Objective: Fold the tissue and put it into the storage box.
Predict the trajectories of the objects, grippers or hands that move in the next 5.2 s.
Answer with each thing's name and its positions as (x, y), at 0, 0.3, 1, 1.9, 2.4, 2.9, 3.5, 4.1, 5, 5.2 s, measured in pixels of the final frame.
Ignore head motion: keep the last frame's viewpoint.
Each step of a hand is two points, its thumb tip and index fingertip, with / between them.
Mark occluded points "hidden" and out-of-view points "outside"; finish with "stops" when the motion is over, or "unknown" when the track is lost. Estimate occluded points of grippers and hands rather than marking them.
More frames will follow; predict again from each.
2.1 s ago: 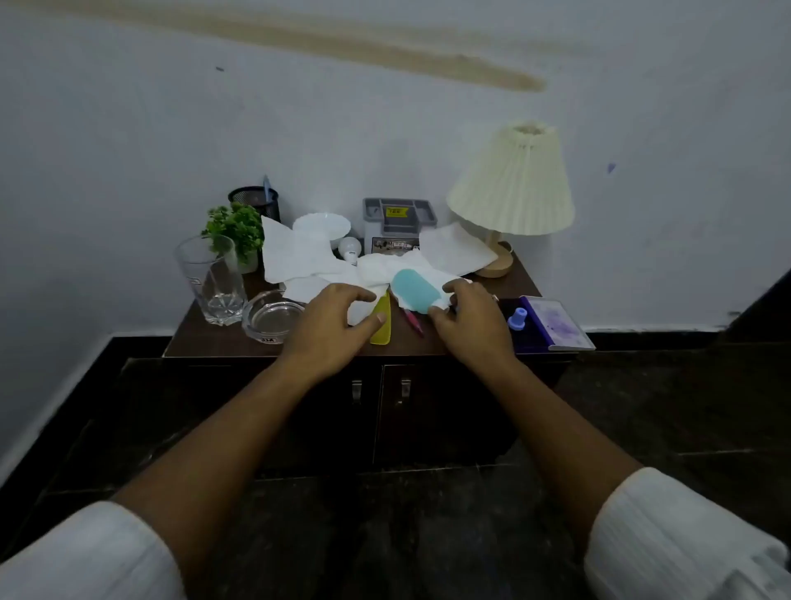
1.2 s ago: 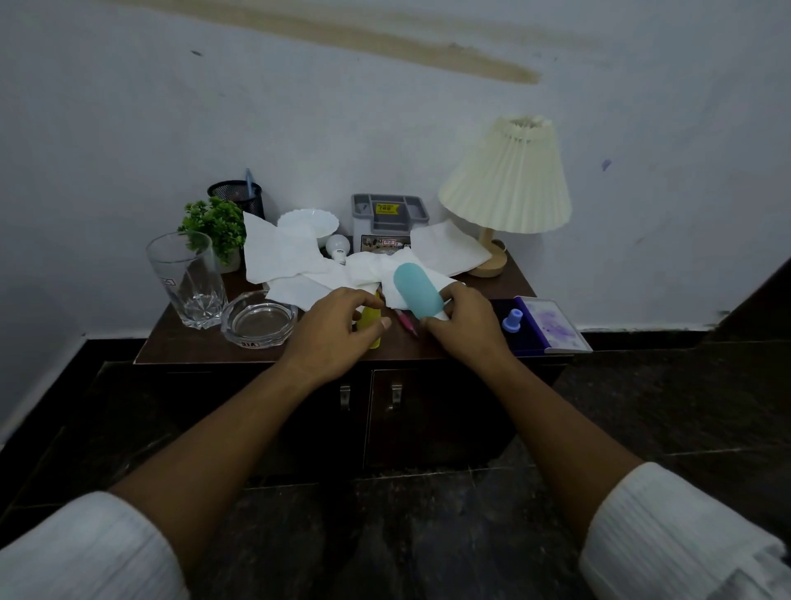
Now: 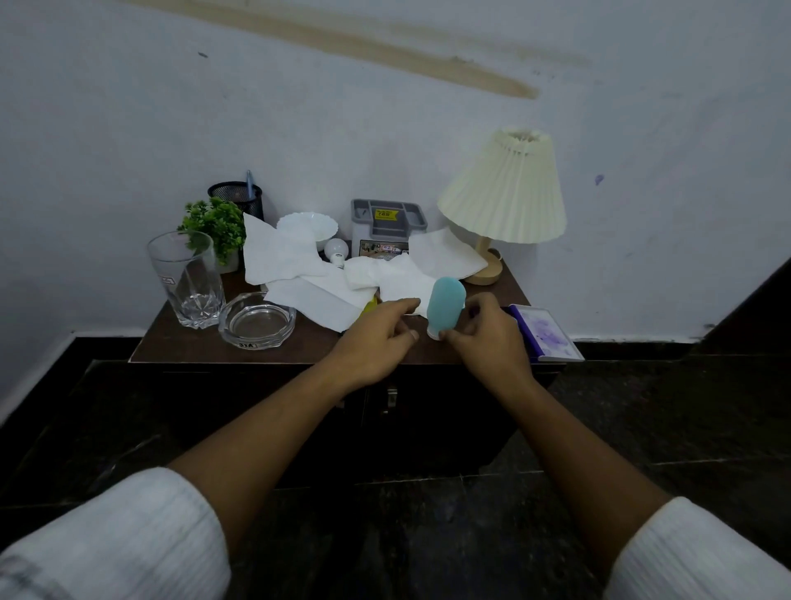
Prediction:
white tissue: (319, 299) (319, 299) (269, 276) (325, 254) (356, 251) (329, 249) (349, 239) (387, 197) (389, 188) (380, 188)
left hand: (410, 328)/(414, 296) (329, 272)/(335, 258) (280, 261)/(292, 254) (341, 263)/(353, 269) (342, 271)/(330, 235) (348, 277)/(331, 231) (354, 257)/(355, 248) (362, 235)/(367, 228) (351, 224)/(350, 209) (357, 227)/(358, 215)
right hand: (442, 328)/(463, 303) (418, 290)/(432, 268) (334, 298)/(336, 301) (397, 248)/(387, 250) (398, 253)/(417, 229) (358, 268)/(363, 256) (374, 264)/(370, 255) (397, 236)/(399, 230) (395, 220)/(390, 212) (386, 221)/(383, 211)

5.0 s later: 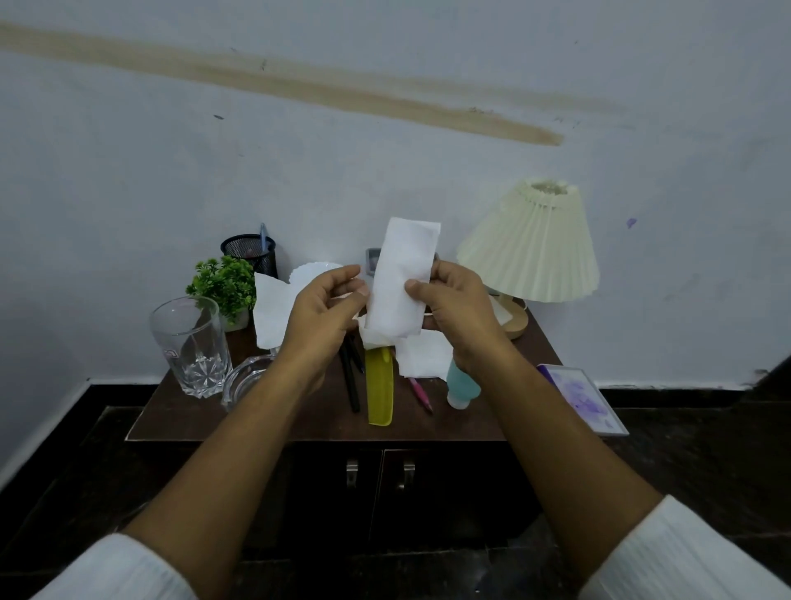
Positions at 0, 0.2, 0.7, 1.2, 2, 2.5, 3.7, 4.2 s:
white tissue: (403, 280) (392, 280) (399, 260) (391, 208) (409, 214) (409, 219) (401, 228) (405, 233)
left hand: (364, 288)/(363, 270) (370, 290)/(372, 276) (381, 276)/(379, 263) (376, 226)/(374, 219) (391, 230)/(391, 225) (390, 240)/(389, 228) (392, 249)/(388, 240) (392, 247)/(389, 239)
right hand: (411, 283)/(406, 273) (402, 284)/(398, 272) (408, 281)/(411, 270) (413, 227)/(418, 218) (424, 233)/(419, 228) (428, 237)/(419, 232) (418, 244)/(416, 240) (416, 247)/(419, 245)

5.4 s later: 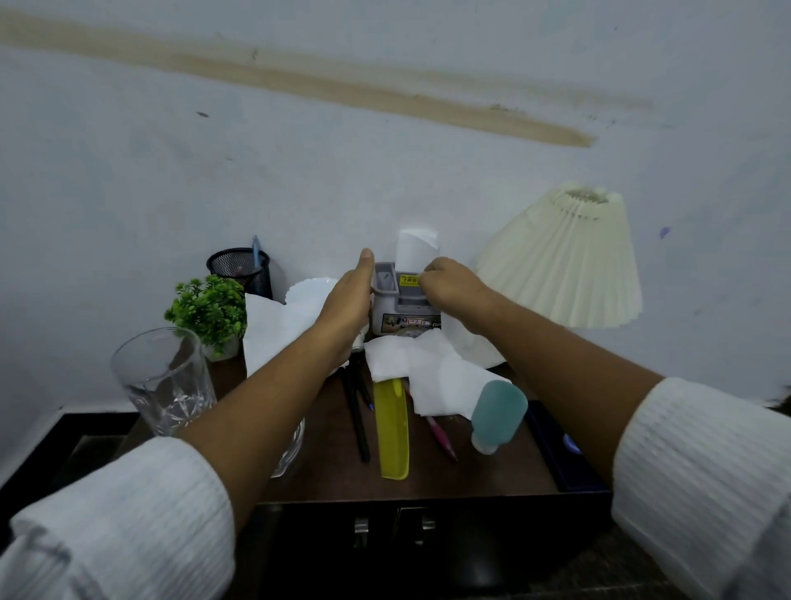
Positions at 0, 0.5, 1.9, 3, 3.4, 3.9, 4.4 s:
white tissue: (417, 250) (403, 262) stops
white tissue: (445, 376) (445, 376) (420, 346) (381, 321) (374, 325) (390, 337) (386, 339)
left hand: (368, 252)/(388, 276) (342, 257)/(354, 278) (323, 343)/(339, 350) (348, 342)/(346, 321) (352, 332)/(356, 314) (356, 332)/(370, 329) (359, 339)/(352, 319)
right hand: (429, 280)/(424, 286) (424, 279)/(418, 284) (413, 324)/(407, 316) (396, 377)/(409, 326) (406, 347)/(408, 339) (411, 335)/(404, 337) (409, 348)/(422, 318)

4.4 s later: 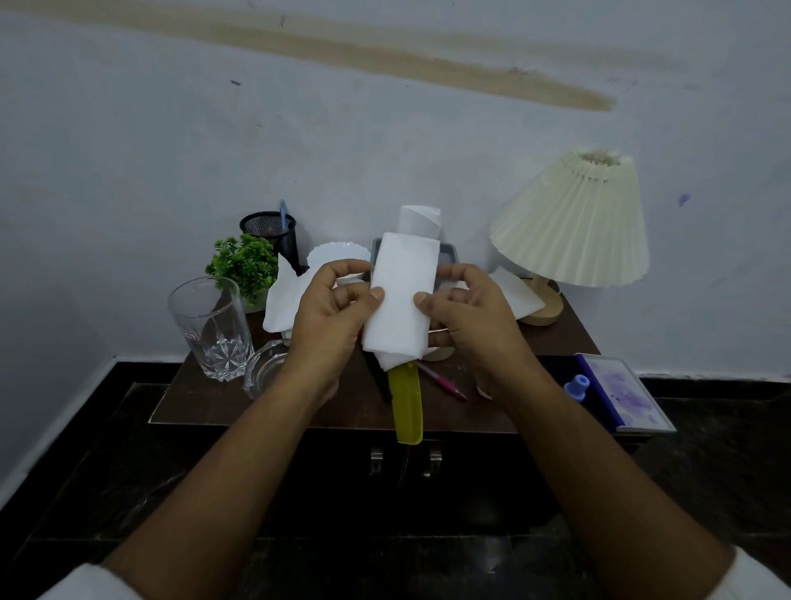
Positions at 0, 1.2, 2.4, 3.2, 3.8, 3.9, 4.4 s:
white tissue: (402, 294) (409, 317) (387, 304) (397, 283) (415, 264) (418, 248) (407, 209)
left hand: (377, 290)/(371, 272) (382, 291)/(378, 269) (344, 268)/(356, 268) (333, 256)/(360, 276) (377, 275)/(376, 268) (356, 250)/(361, 252) (322, 220)/(345, 231)
right hand: (421, 298)/(434, 273) (433, 284)/(440, 274) (438, 290)/(433, 290) (427, 284)/(423, 271) (407, 278)/(411, 272) (414, 266)/(419, 264) (406, 228)/(410, 226)

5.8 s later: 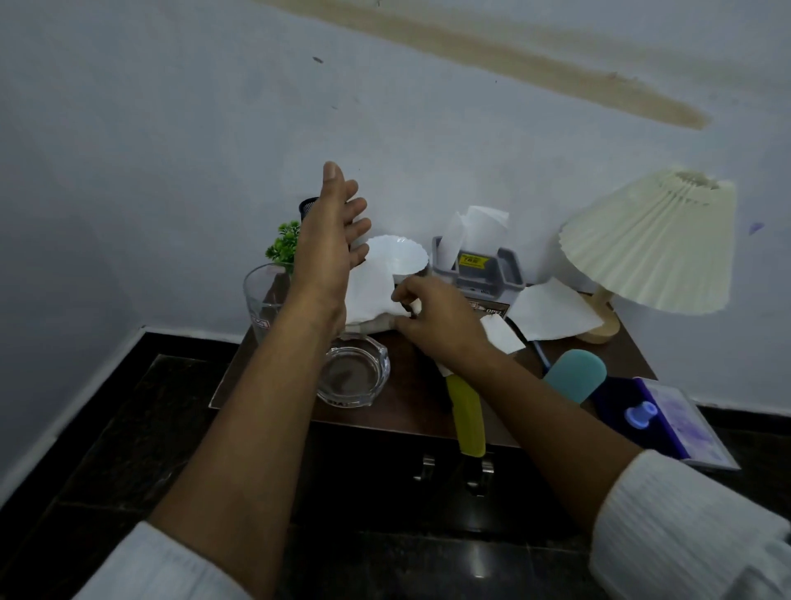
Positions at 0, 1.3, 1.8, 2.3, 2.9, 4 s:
white tissue: (373, 293) (539, 288) (560, 309) (520, 303) (544, 316) (520, 323)
left hand: (331, 173)/(356, 185) (467, 281)/(461, 266) (469, 291)/(457, 260) (477, 306)/(467, 268) (485, 301)/(487, 302) (475, 295)/(468, 277)
right hand: (388, 319)/(393, 299) (540, 285)/(549, 272) (545, 291)/(561, 267) (503, 300)/(492, 299) (515, 300)/(507, 297) (488, 321)/(493, 305)

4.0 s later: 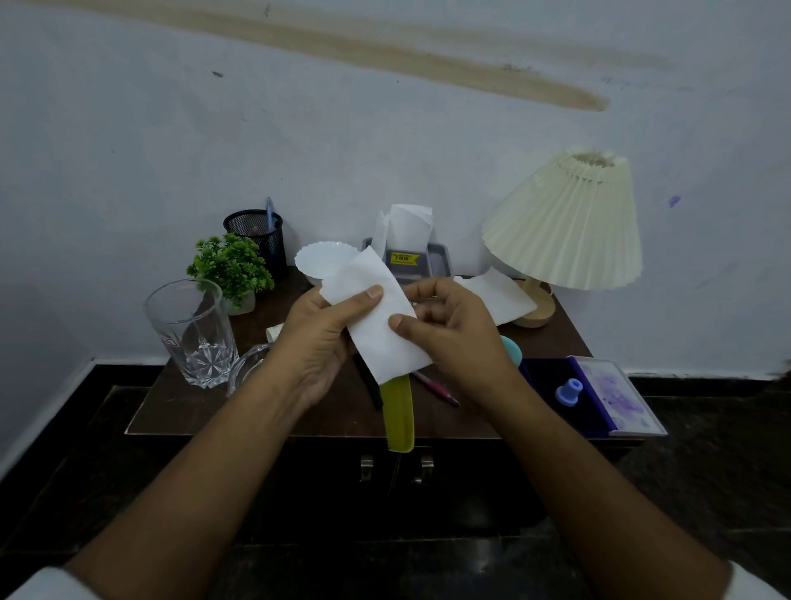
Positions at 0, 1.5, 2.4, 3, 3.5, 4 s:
white tissue: (376, 314) (409, 286) (400, 282) (403, 306) (395, 308) (403, 298)
left hand: (377, 291)/(376, 274) (357, 292)/(364, 260) (342, 289)/(356, 258) (363, 283)/(366, 258) (378, 303)/(377, 284) (382, 317)/(387, 275)
right hand: (395, 316)/(400, 299) (453, 284)/(459, 252) (458, 282)/(467, 240) (412, 308)/(417, 281) (422, 307)/(414, 301) (425, 313)/(420, 268)

